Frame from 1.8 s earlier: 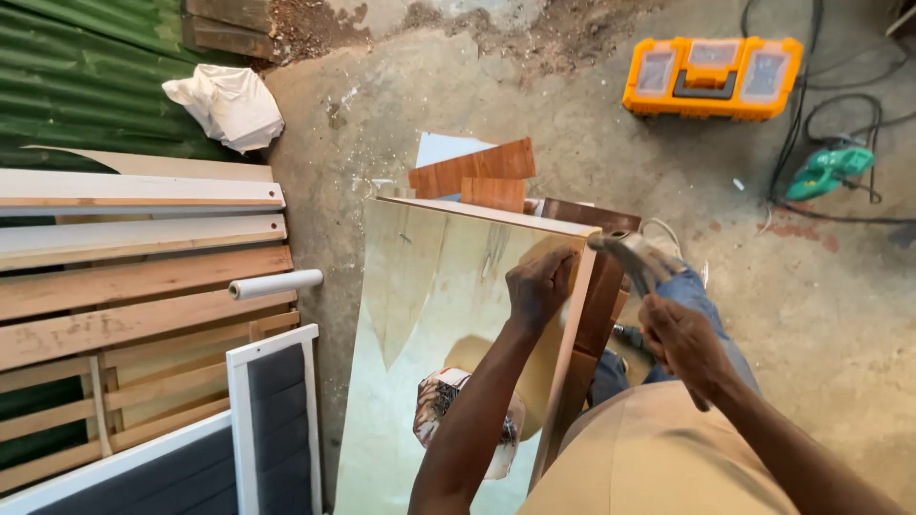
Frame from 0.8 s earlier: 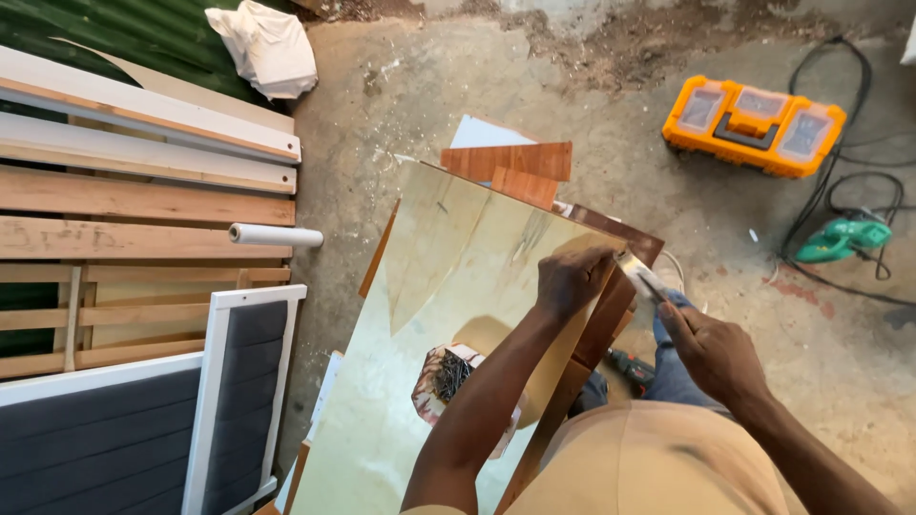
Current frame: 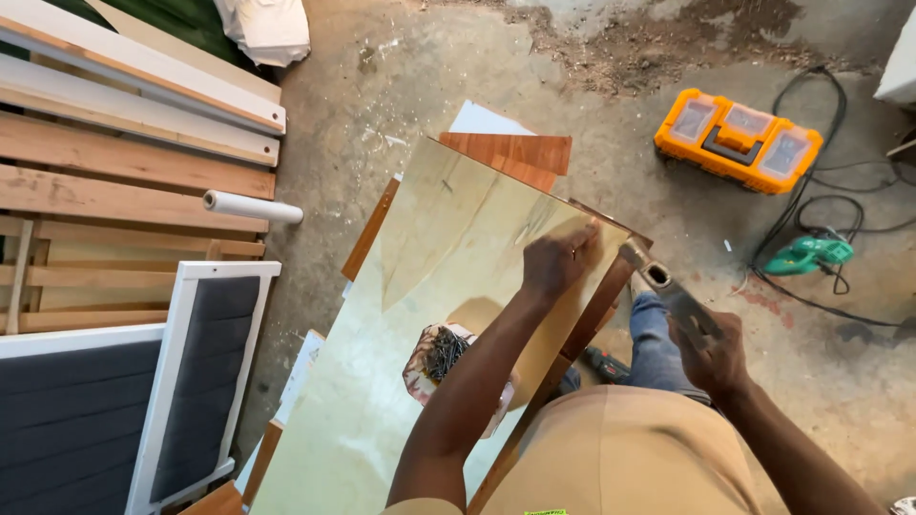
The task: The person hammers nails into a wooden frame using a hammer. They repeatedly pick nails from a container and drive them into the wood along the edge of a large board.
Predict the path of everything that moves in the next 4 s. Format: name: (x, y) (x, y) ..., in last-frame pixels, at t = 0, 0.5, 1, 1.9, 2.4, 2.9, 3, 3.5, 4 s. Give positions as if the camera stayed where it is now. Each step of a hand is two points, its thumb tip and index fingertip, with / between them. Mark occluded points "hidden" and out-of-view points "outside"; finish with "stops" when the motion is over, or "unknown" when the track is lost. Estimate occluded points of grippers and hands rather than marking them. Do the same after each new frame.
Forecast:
steel claw hammer: (676, 300) (655, 282) (662, 271) (571, 325) (708, 322) (796, 335) (804, 330) (721, 358) (606, 336)
patterned tub of nails: (451, 368) (451, 368) (451, 368) (436, 376) (391, 392) stops
left hand: (589, 241)/(599, 228) (585, 248)/(594, 242) (588, 245)/(595, 237) (384, 385)/(386, 410) (453, 250)/(442, 246) (448, 203)/(459, 208) (458, 203)/(459, 203) (571, 301)/(569, 300) (559, 315)/(557, 314)
right hand: (672, 314)/(681, 339) (655, 292)/(670, 330) (661, 281)/(668, 335) (579, 341)/(596, 383) (714, 331)/(717, 384) (803, 339)/(802, 402) (812, 343)/(797, 397) (683, 372)/(704, 391) (561, 336)/(576, 349)

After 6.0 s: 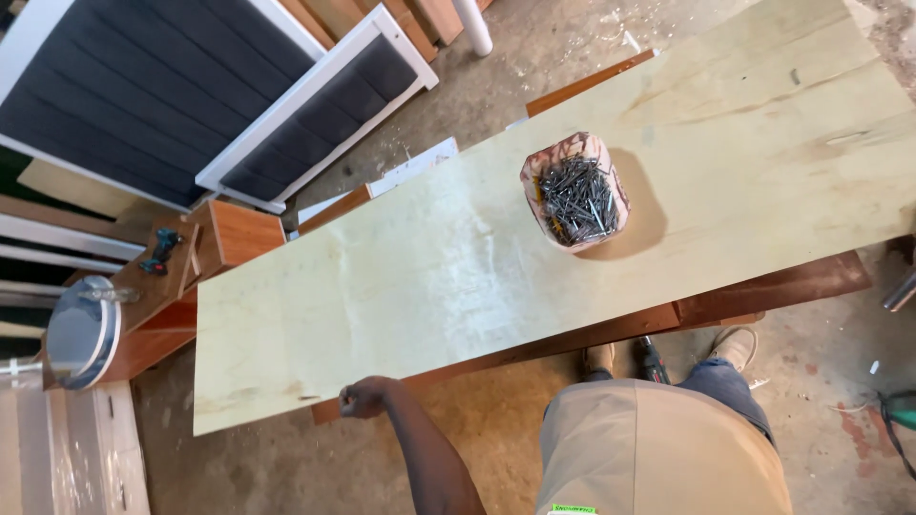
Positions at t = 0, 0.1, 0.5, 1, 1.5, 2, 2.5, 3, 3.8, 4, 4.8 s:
steel claw hammer: hidden hidden hidden hidden outside outside outside (881, 313) (899, 302) (907, 296) outside
long pale plywood sheet: (515, 236) (513, 233) (516, 229) (528, 230) (520, 245) (537, 236) (525, 228) stops
left hand: (343, 392)/(343, 394) (341, 390)/(340, 393) (338, 378)/(337, 378) (338, 383)/(340, 381) (664, 280)/(666, 278) (829, 255)/(831, 252) (829, 253)/(832, 251) (828, 257)/(833, 254) (823, 257)/(831, 253) (820, 261)/(824, 257) (801, 243)/(815, 241)

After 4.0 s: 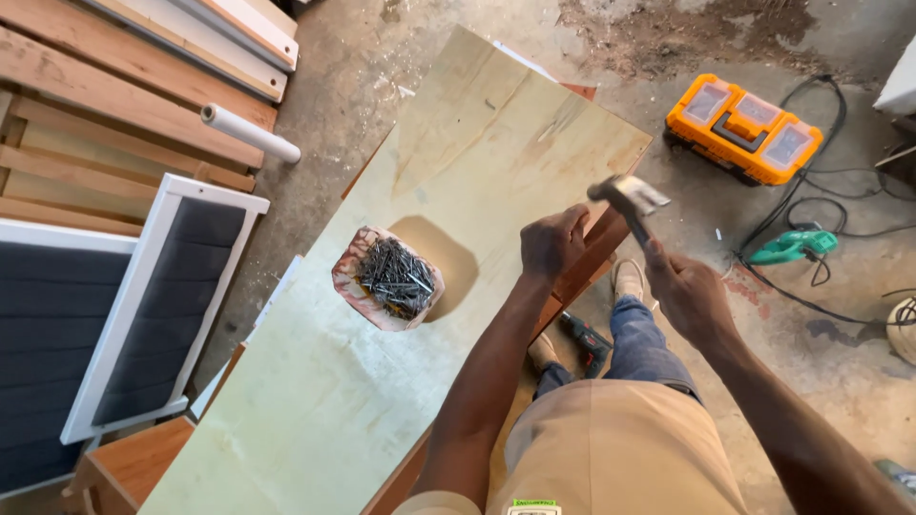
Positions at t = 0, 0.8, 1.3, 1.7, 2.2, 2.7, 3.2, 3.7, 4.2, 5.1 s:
steel claw hammer: (635, 222) (640, 209) (641, 225) (619, 215) (587, 248) (648, 227) (665, 238) (713, 252) (688, 231) (653, 204)
left hand: (587, 218)/(588, 213) (563, 215)/(570, 208) (568, 211)/(572, 210) (528, 208)/(573, 203) (584, 242)/(611, 266) (612, 272)/(604, 274) (635, 286)/(630, 282) (602, 181)/(600, 179) (607, 181)/(607, 178) (608, 186)/(611, 178)
right hand: (648, 241)/(650, 290) (652, 232)/(648, 280) (648, 251)/(649, 290) (596, 261)/(610, 260) (585, 288)/(601, 294) (613, 268)/(620, 265) (625, 274)/(632, 272) (672, 277)/(680, 283) (678, 251)/(672, 279) (662, 219)/(662, 252)

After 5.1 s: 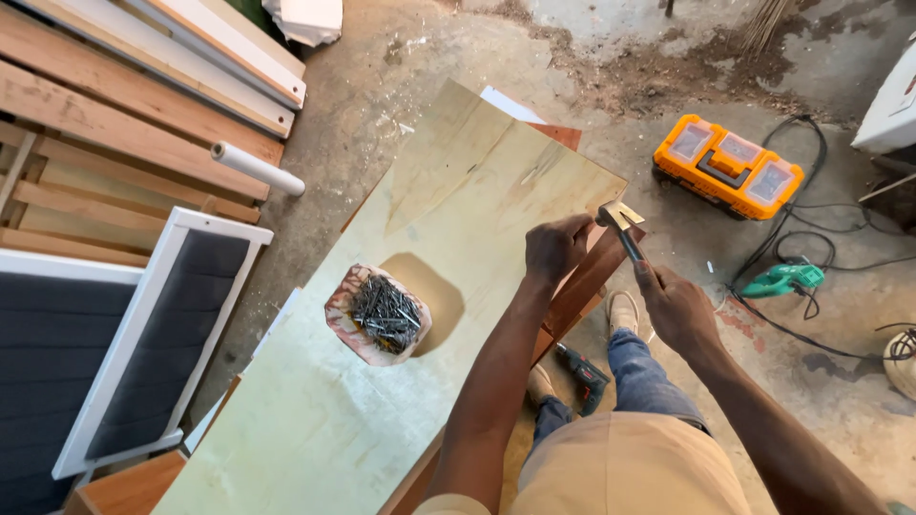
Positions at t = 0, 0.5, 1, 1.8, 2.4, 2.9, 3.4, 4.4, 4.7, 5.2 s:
steel claw hammer: (630, 246) (641, 225) (662, 232) (676, 284) (713, 336) (653, 302) (651, 319) (628, 340) (613, 335) (573, 309)
small steel nail: (472, 167) (472, 167) (472, 167) (472, 167) (473, 155) (519, 231) (599, 362) hidden hidden hidden
left hand: (590, 227)/(593, 220) (584, 226)/(588, 223) (575, 223)/(576, 222) (520, 197)/(522, 195) (464, 179)/(465, 167) (616, 332)/(612, 329) (605, 360)/(603, 351) (533, 291)/(531, 287) stops
right hand: (637, 261)/(640, 291) (652, 247)/(649, 290) (654, 254)/(650, 292) (686, 312)/(687, 324) (721, 347)/(719, 392) (624, 326)/(631, 348) (615, 339)/(621, 363) (594, 365)/(609, 378) (586, 365)/(602, 379) (586, 329)/(578, 362)

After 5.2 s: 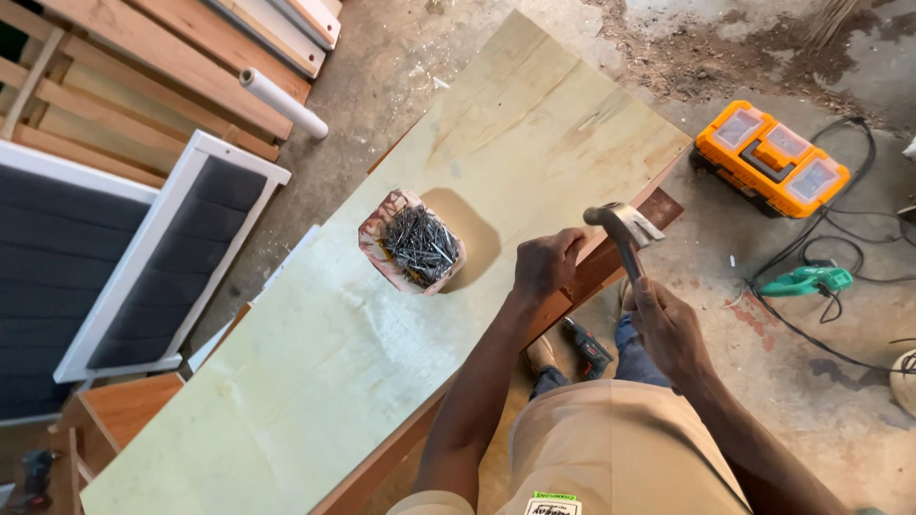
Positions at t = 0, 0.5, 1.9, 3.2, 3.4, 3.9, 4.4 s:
steel claw hammer: (630, 255) (623, 254) (627, 264) (694, 258) (686, 251) (653, 308) (601, 295)
left hand: (583, 239)/(582, 234) (583, 241)/(582, 235) (529, 273)/(549, 268) (669, 302)/(666, 300) (617, 278)/(613, 279) (561, 266)/(559, 264) (560, 271)/(561, 269)
right hand: (642, 275)/(625, 311) (634, 277)/(636, 310) (618, 295)/(631, 322) (677, 295)/(678, 306) (664, 289)/(681, 303) (633, 335)/(640, 356) (614, 312)/(603, 342)

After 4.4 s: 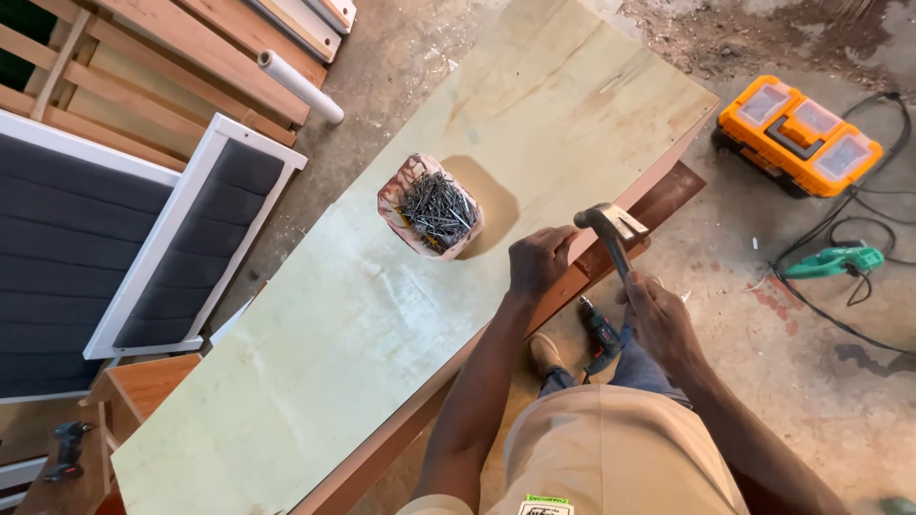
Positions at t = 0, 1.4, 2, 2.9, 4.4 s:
steel claw hammer: (617, 255) (608, 254) (638, 264) (602, 249) (575, 309)
left hand: (575, 234)/(576, 233) (573, 243)/(566, 238) (564, 255)/(548, 246) (498, 302)/(496, 306) (546, 319)/(569, 321)
right hand: (630, 271)/(618, 303) (616, 271)/(623, 301) (627, 286)/(630, 318) (603, 266)/(621, 297) (579, 340)/(598, 358)

